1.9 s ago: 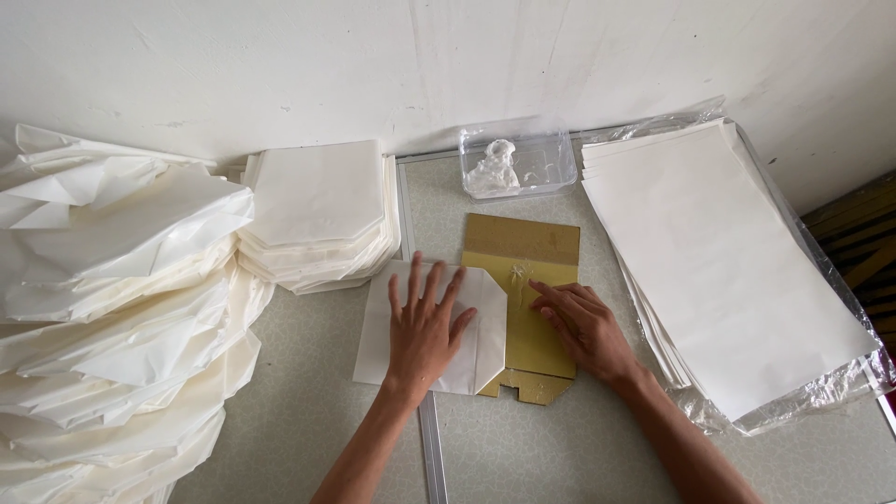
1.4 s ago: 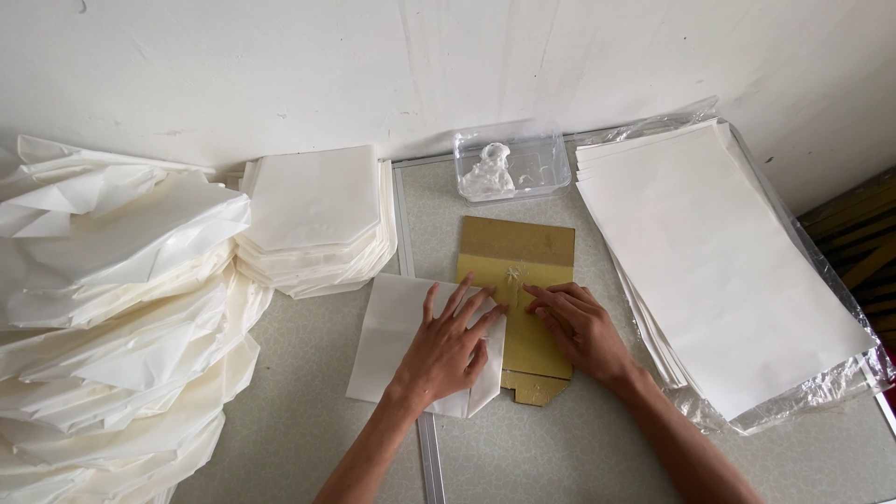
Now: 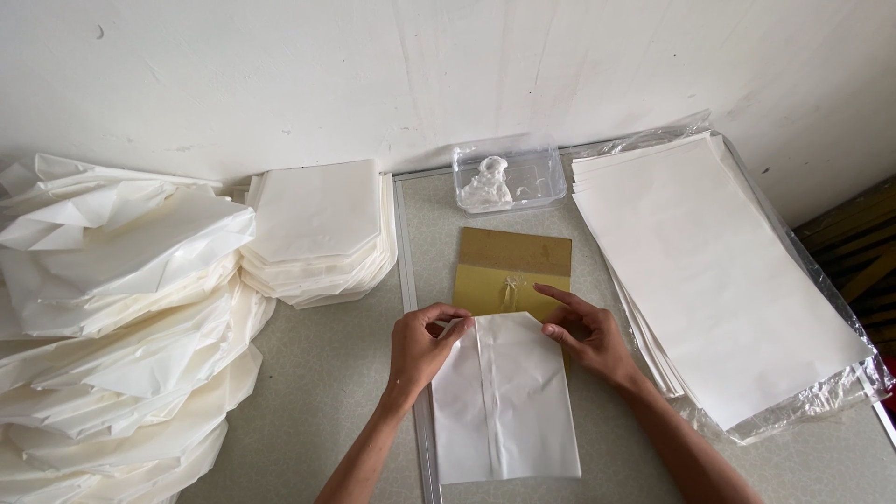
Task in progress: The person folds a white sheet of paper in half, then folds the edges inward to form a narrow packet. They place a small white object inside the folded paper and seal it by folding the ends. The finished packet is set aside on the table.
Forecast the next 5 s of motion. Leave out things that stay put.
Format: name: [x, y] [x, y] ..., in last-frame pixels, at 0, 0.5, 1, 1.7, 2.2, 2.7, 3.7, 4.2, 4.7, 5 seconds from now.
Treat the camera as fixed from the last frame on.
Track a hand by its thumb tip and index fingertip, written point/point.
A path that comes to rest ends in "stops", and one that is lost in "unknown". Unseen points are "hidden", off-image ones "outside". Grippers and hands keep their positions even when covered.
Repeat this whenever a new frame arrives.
folded white paper packet: [505, 399] [510, 362] [523, 356] [547, 333] [551, 337] [563, 371] stops
left hand: [468, 325]/[469, 317] [442, 304]/[451, 296] [467, 318]/[459, 294] [487, 330]/[483, 323] [478, 323]/[476, 311] [491, 340]/[491, 335] [490, 338]/[488, 338] stops
right hand: [543, 329]/[541, 287] [573, 296]/[565, 267] [547, 294]/[539, 276] [465, 210]/[480, 201] [516, 290]/[498, 258] [522, 330]/[501, 300] [533, 339]/[522, 271] [534, 341]/[520, 275] [534, 370]/[497, 309] [534, 373]/[500, 306]

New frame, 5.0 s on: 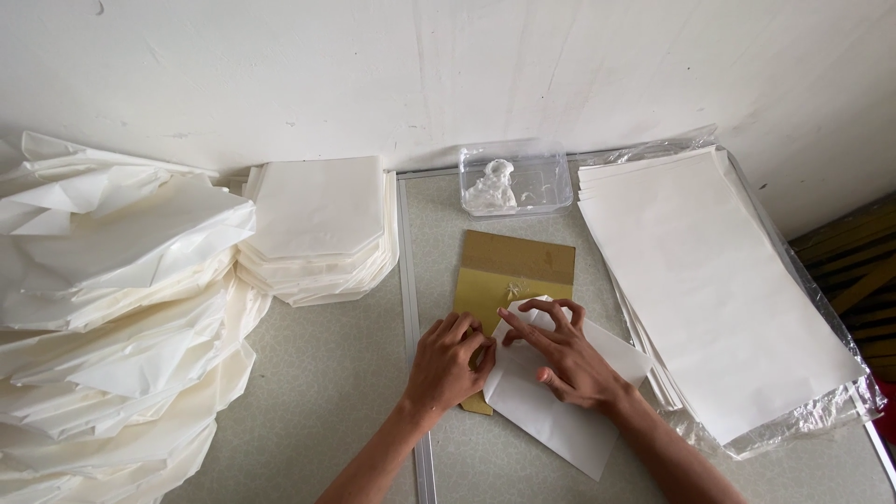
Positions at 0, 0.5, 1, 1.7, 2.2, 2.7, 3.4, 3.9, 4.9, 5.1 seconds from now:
left hand: [493, 345]/[486, 348] [491, 342]/[484, 344] [492, 344]/[481, 354] [491, 348]/[482, 351] [491, 343]/[480, 355] [511, 372]/[506, 363] [506, 367]/[499, 373] [506, 364]/[502, 365] [505, 360]/[497, 366] [506, 360]/[494, 368]
right hand: [537, 383]/[503, 313] [541, 360]/[520, 291] [538, 347]/[528, 278] [533, 382]/[506, 312] [553, 333]/[535, 280] [534, 382]/[508, 317] [536, 383]/[511, 312] [526, 384]/[505, 317] [537, 380]/[502, 312] [538, 355]/[518, 287]

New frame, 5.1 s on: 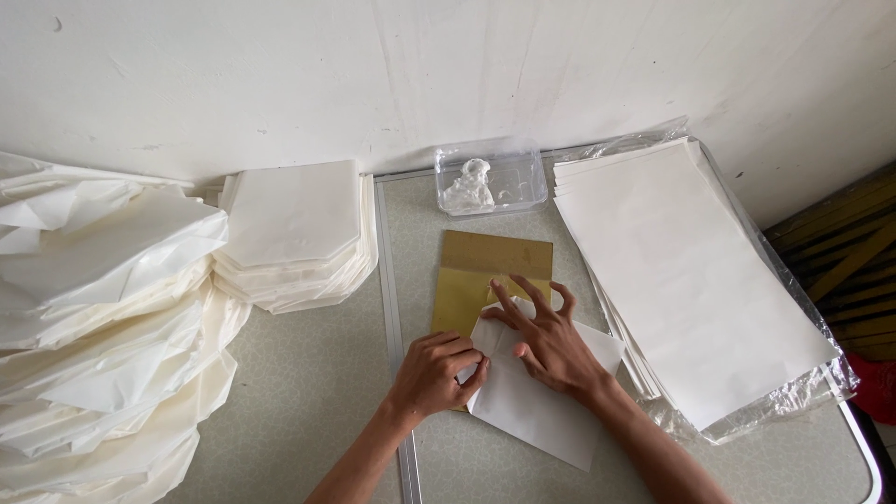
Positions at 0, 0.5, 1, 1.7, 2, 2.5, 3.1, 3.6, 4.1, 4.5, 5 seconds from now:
left hand: [486, 358]/[475, 367] [487, 358]/[475, 367] [486, 358]/[477, 366] [487, 359]/[476, 368] [487, 359]/[477, 368] [485, 359]/[475, 369] [487, 358]/[477, 365] [469, 336]/[472, 319] [467, 333]/[468, 326] [462, 331]/[459, 328] [466, 328]/[463, 321]
right hand: [514, 352]/[494, 285] [506, 380]/[481, 301] [506, 394]/[469, 323] [504, 377]/[488, 299] [504, 353]/[499, 287] [524, 335]/[521, 272] [521, 329]/[523, 279] [499, 347]/[489, 299] [490, 353]/[481, 306] [485, 367]/[479, 304] [477, 367]/[475, 307]

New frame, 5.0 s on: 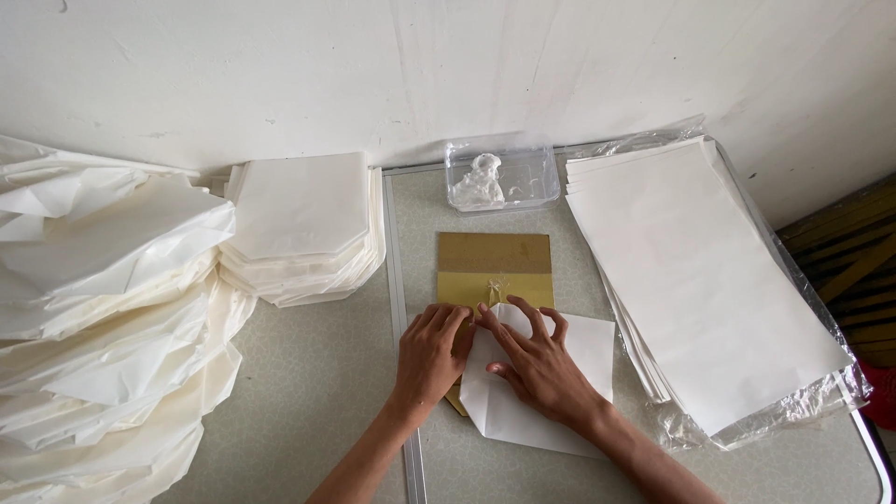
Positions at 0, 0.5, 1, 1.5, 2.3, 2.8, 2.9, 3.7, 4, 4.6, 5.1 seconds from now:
folded white paper packet: [539, 377] [540, 379] [539, 380] [537, 360] [522, 342] [538, 330] [536, 328] [540, 327] [535, 327] stops
yellow-brown cardboard template: [496, 323] [496, 323] [497, 325] [488, 313] [481, 310] stops
left hand: [474, 327]/[471, 320] [471, 327]/[474, 317] [500, 361]/[486, 316] [497, 342]/[477, 306] [480, 328]/[459, 289] [478, 327]/[456, 307] [493, 339]/[455, 275] [451, 303]/[449, 271] [491, 340]/[452, 267] [448, 298]/[446, 272] [464, 309]/[448, 272]
right hand: [485, 368]/[484, 307] [500, 342]/[502, 285] [508, 339]/[502, 289] [496, 391]/[480, 364] [495, 366]/[481, 337] [486, 358]/[482, 317] [483, 359]/[488, 310] [482, 365]/[478, 331] [484, 372]/[492, 308] [482, 378]/[480, 316] [482, 385]/[476, 322]

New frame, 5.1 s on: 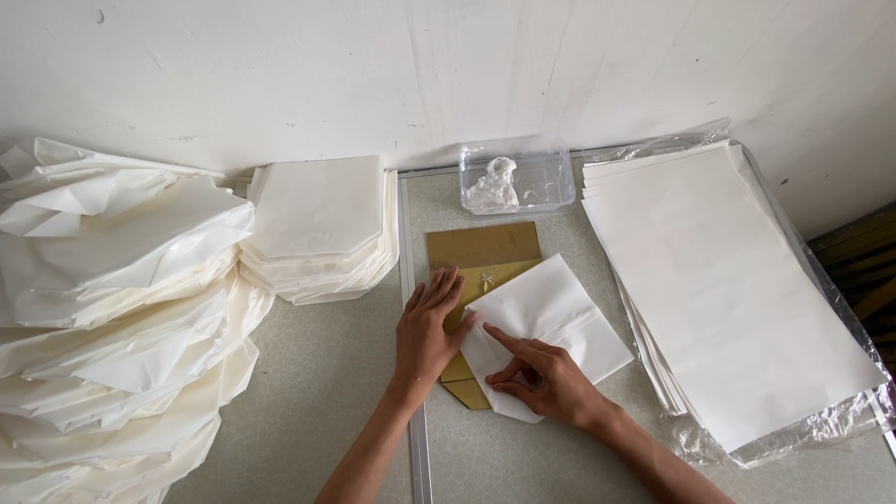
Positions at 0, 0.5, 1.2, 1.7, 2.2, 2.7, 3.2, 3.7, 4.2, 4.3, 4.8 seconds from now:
left hand: [476, 312]/[461, 275] [502, 349]/[470, 274] [465, 312]/[460, 274] [497, 338]/[467, 272] [468, 309]/[465, 278] [473, 328]/[468, 283] [491, 338]/[467, 287] [474, 314]/[470, 290] [467, 309]/[470, 287] stops
right hand: [491, 389]/[487, 326] [493, 385]/[498, 310] [495, 382]/[498, 312] [491, 380]/[497, 322] stops

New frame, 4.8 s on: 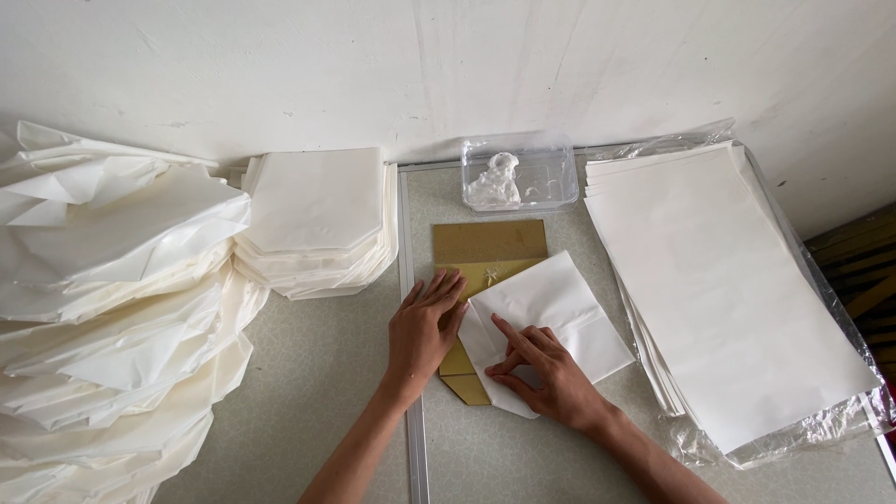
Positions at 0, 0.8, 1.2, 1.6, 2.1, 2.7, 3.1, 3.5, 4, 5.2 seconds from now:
folded white paper packet: [545, 333] [548, 335] [546, 335] [545, 337] [546, 335] [539, 333] [542, 333] [542, 335] [537, 340] [548, 205]
left hand: [464, 304]/[463, 277] [469, 316]/[471, 280] [463, 315]/[470, 281] [468, 310]/[469, 279] [483, 314]/[465, 278] [463, 301]/[459, 284] [475, 307]/[458, 282] [482, 318]/[468, 313] [470, 313]/[462, 306] [444, 297]/[461, 299]
right hand: [491, 380]/[496, 319] [492, 378]/[510, 309] [491, 377]/[508, 311] [491, 378]/[508, 311] [491, 379]/[508, 311] [492, 379]/[499, 316] [493, 379]/[498, 317] [492, 385]/[494, 322] [497, 384]/[483, 347] [570, 228]/[668, 167]

